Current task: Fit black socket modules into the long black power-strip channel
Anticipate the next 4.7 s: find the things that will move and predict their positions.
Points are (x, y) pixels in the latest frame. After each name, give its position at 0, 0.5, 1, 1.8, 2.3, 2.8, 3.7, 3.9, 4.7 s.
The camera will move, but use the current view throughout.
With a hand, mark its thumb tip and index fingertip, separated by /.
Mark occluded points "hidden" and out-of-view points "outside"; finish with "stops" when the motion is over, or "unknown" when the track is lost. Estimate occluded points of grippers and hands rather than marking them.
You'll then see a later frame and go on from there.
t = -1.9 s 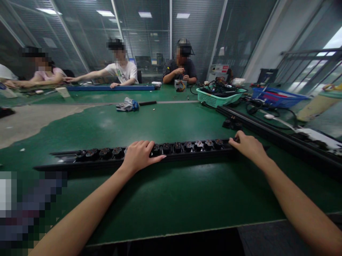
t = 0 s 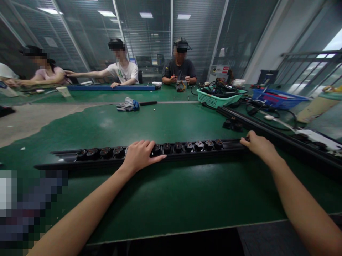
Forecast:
black socket module: (248, 139) (251, 138) (258, 138) (261, 139) (264, 133) (227, 128) stops
black socket module: (218, 144) (218, 144) (218, 144) (218, 144) (218, 144) (218, 144) (220, 143) (222, 144) (227, 143)
right hand: (241, 138)/(248, 139) (243, 137)/(249, 140) (251, 136)/(258, 138) (256, 138)/(262, 138) (258, 132)/(263, 129) (221, 129)/(225, 127) (215, 143)/(214, 142) (215, 144)/(214, 142) (218, 143)/(220, 142)

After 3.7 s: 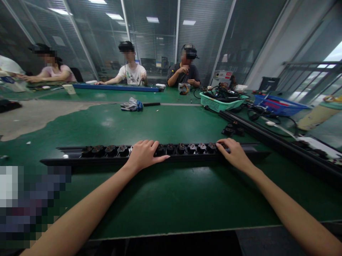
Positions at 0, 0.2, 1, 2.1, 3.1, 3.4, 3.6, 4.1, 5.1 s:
black socket module: (222, 146) (224, 147) (228, 146) (235, 145) (240, 144) (242, 145) (243, 145) (248, 144) (259, 144)
right hand: (218, 145)/(217, 145) (218, 147)/(217, 145) (221, 146)/(222, 145) (227, 146)/(229, 145) (233, 146)/(235, 145) (235, 146)/(238, 144) (236, 146)/(239, 144) (239, 145)/(246, 146) (249, 144)/(256, 146)

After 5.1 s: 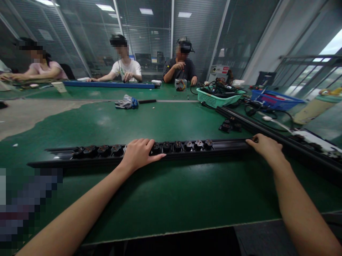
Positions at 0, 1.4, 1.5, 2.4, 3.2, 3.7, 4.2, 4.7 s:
black socket module: (255, 139) (272, 135) (266, 132) hidden (235, 127) stops
right hand: (245, 139)/(252, 141) (265, 135)/(270, 134) (259, 132)/(263, 130) unknown

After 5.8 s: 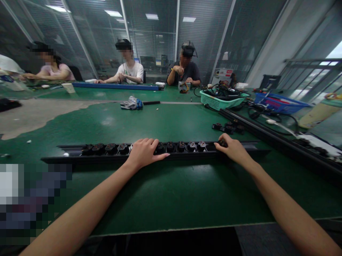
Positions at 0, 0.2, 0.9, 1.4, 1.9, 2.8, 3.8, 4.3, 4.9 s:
black socket module: (222, 143) (222, 143) (225, 143) (227, 142) (229, 142) (234, 142) (239, 142) (244, 142) (247, 142)
right hand: (214, 145)/(218, 143) (215, 144)/(219, 142) (217, 145)/(221, 143) (220, 144)/(224, 143) (224, 144)/(227, 142) (229, 143)/(233, 142) (233, 142)/(240, 143) (238, 142)/(244, 143) (241, 142)/(247, 143)

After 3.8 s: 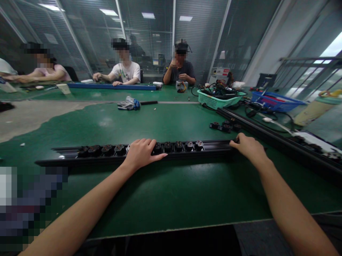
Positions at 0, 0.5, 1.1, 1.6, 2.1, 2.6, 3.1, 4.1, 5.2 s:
black socket module: (237, 141) (241, 141) (244, 140) (248, 140) (255, 139) (263, 139) (266, 132) (226, 131) (226, 131)
black socket module: (199, 146) (199, 146) (199, 146) (199, 146) (199, 146) (199, 146) (199, 146) (201, 143) (207, 146)
right hand: (231, 141)/(238, 142) (235, 141)/(242, 142) (239, 140)/(245, 142) (242, 140)/(248, 141) (248, 139)/(254, 140) (256, 139)/(262, 139) (258, 130)/(265, 130) (199, 143)/(198, 141) (201, 147)/(201, 144)

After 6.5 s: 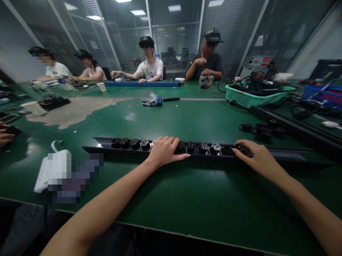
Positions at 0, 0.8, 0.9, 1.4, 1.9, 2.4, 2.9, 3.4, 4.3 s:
black socket module: (243, 149) (244, 149) (245, 149) (248, 148) (251, 147) (254, 147) (253, 147) (260, 146) (269, 146)
right hand: (233, 151)/(233, 147) (235, 151)/(236, 147) (235, 151)/(236, 148) (238, 149)/(239, 148) (241, 149)/(243, 148) (242, 149)/(245, 147) (244, 148)/(247, 147) (249, 148)/(253, 147) (254, 148)/(263, 148)

